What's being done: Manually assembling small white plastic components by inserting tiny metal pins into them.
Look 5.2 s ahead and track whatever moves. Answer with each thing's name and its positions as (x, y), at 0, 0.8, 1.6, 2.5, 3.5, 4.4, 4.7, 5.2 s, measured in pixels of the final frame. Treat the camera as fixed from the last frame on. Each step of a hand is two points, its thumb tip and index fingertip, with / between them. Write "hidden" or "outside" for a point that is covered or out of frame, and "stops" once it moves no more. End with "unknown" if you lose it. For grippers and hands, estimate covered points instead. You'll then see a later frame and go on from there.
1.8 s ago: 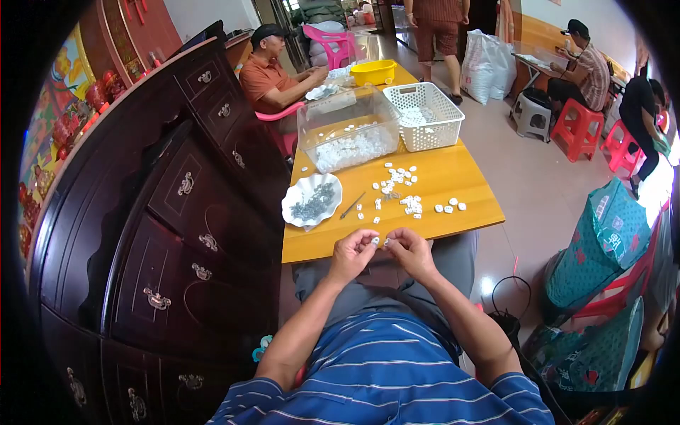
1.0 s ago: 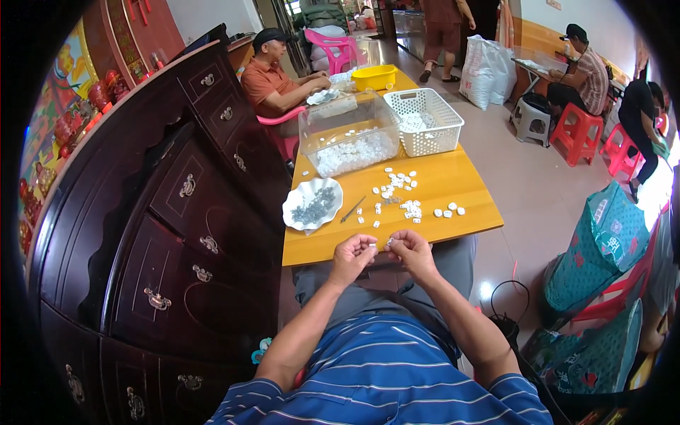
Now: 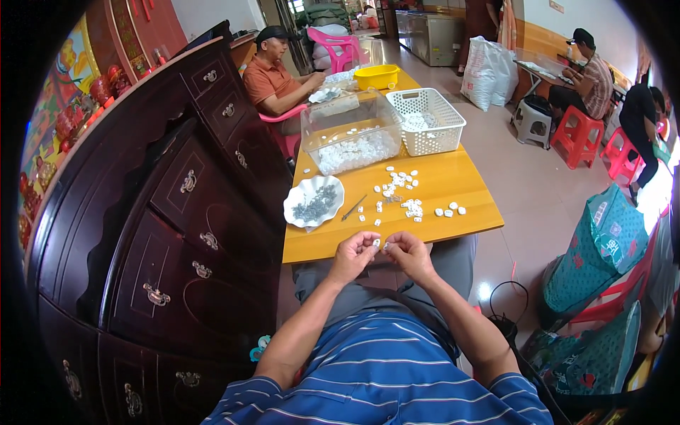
white oval plastic shell: (386, 246) (385, 249) (384, 251) (381, 254) (379, 252) (403, 241) (419, 234) (437, 231)
left hand: (378, 247)/(379, 238) (377, 249)/(379, 239) (381, 254)/(384, 244) (385, 258)/(384, 243) (381, 255)/(382, 242) (398, 238)/(404, 224) (385, 194)/(390, 182) (420, 187)/(411, 169)
right hand: (388, 245)/(387, 243) (388, 247)/(386, 246) (385, 251)/(383, 250) (387, 246)/(379, 251) (385, 246)/(380, 254) (407, 239)/(403, 245) (423, 233)/(422, 236) (441, 230)/(445, 231)

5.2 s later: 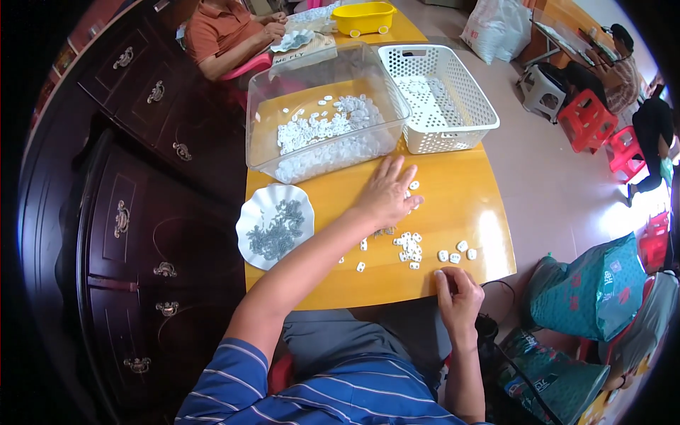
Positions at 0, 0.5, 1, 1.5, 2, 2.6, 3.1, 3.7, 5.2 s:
white oval plastic shell: (437, 273) (438, 271) (440, 271) (441, 270) (441, 270) (440, 270) (445, 265) (450, 260) (450, 260)
bunch of white plastic pieces: (399, 189) (416, 190) (432, 218) (413, 246) (396, 265) (348, 246) (338, 248) stops
left hand: (419, 197)/(409, 165) (437, 198)/(435, 174) (446, 220)/(454, 198) (432, 249)/(435, 230) (418, 292)/(426, 263) (374, 256)/(375, 231) (379, 269)/(385, 256) (375, 253)/(379, 239) (368, 252)/(366, 249)
right hand: (442, 274)/(447, 274) (442, 273)/(446, 273) (444, 272)/(448, 272) (445, 272)/(449, 272) (445, 272)/(450, 271) (445, 272)/(449, 273) (451, 267)/(456, 266) (455, 260)/(464, 252) (424, 274)/(430, 270)

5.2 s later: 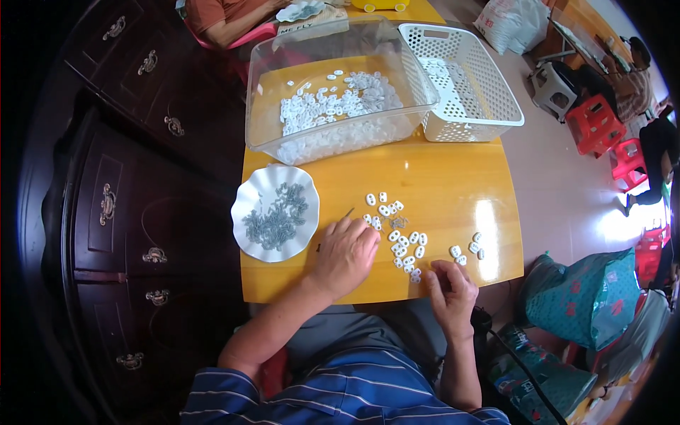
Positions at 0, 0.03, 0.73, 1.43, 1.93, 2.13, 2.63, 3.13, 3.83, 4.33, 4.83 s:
tiny metal pin: hidden hidden hidden hidden (379, 267) (383, 273) (387, 280) (388, 278) (414, 275) stops
white oval plastic shell: hidden hidden hidden hidden hidden hidden (411, 268) (424, 265) (419, 277) (418, 279) (414, 280)
left hand: (375, 245)/(373, 242) (375, 245)/(373, 242) (364, 247)/(367, 240) (369, 246)/(366, 244) (374, 270)/(373, 268) (379, 276)/(379, 273) (383, 281)/(383, 279) (382, 280)/(385, 278) (407, 278)/(412, 269) stops
right hand: (432, 272)/(439, 267) (430, 273)/(437, 268) (422, 282)/(431, 276) (419, 277)/(426, 273) (415, 276)/(423, 270) (416, 274)/(423, 269) (414, 273)/(422, 269) (422, 268)/(429, 266) (423, 281)/(423, 276) (421, 280)/(419, 277) (415, 282)/(415, 279)

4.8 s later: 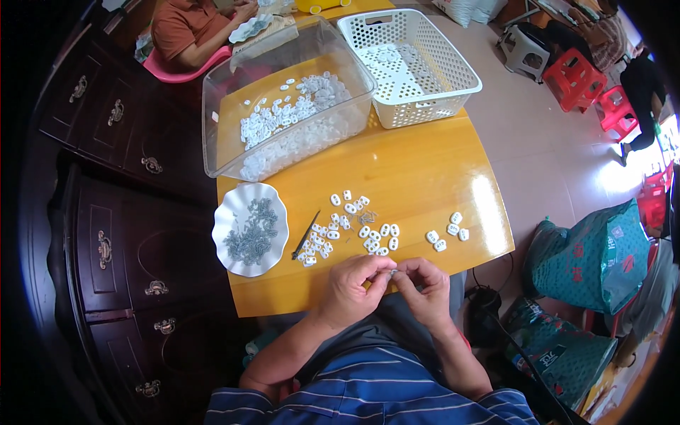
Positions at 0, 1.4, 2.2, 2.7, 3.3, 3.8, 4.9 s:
white oval plastic shell: (395, 273) (419, 260) (436, 253) (430, 254) (429, 254) (428, 255) (431, 248)
small white plastic insert: hidden (437, 210) (419, 218) (406, 224) (406, 249) (410, 256) (427, 288)
left hand: (387, 271)/(390, 264) (395, 242)/(391, 242) (440, 204)/(444, 198) (407, 226)/(409, 222) (406, 256)/(409, 242) (410, 265)/(414, 249) (428, 290)/(425, 284)
right hand: (397, 275)/(397, 272) (425, 260)/(424, 259) (438, 254)/(438, 249) (440, 251)/(435, 246) (433, 258)/(429, 250) (433, 257)/(429, 253) (435, 248)/(433, 245)

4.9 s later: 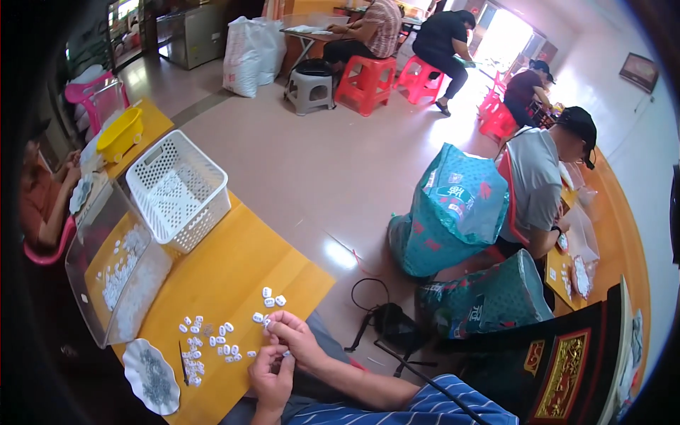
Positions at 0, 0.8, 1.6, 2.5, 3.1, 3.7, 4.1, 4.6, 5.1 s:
white oval plastic shell: (268, 323) (265, 323) (266, 336) (263, 342) (260, 344) (255, 350) (256, 345) (258, 351) (259, 352)
small white plastic insert: (287, 354) (288, 362) (250, 347) (250, 348) (253, 348) (253, 351) (256, 346) (257, 351) (258, 352)
left hand: (289, 355)/(283, 352) (292, 365)/(288, 360) (254, 352)/(248, 343) (253, 353)/(248, 340) (256, 353)/(251, 341) (254, 356)/(251, 342) (265, 350)/(249, 332) (264, 351)/(252, 337) (262, 351)/(252, 340)
right hand: (270, 322)/(268, 320) (266, 323)/(264, 322) (268, 338)/(268, 335) (266, 342)/(266, 341) (265, 345)/(264, 343) (262, 347)/(258, 350) (261, 340)/(258, 344) (262, 339)/(258, 348) (262, 341)/(261, 349)

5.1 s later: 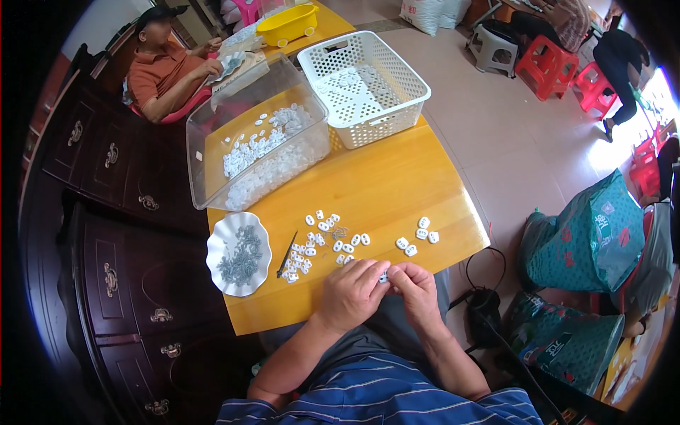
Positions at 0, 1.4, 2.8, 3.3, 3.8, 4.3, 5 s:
white oval plastic shell: (384, 278) (379, 272) (422, 245) stops
small white plastic insert: (382, 278) (379, 272) (422, 245) stops
left hand: (387, 279)/(386, 264) (383, 276)/(383, 264) (351, 271)/(350, 265) (332, 268)/(331, 259) (333, 262)/(332, 247) (330, 267)/(328, 249) (328, 265)/(325, 260)
right hand: (393, 269)/(385, 277) (391, 266)/(383, 275) (439, 242)/(442, 243) (421, 256)/(422, 256) (401, 269)/(402, 267) stops

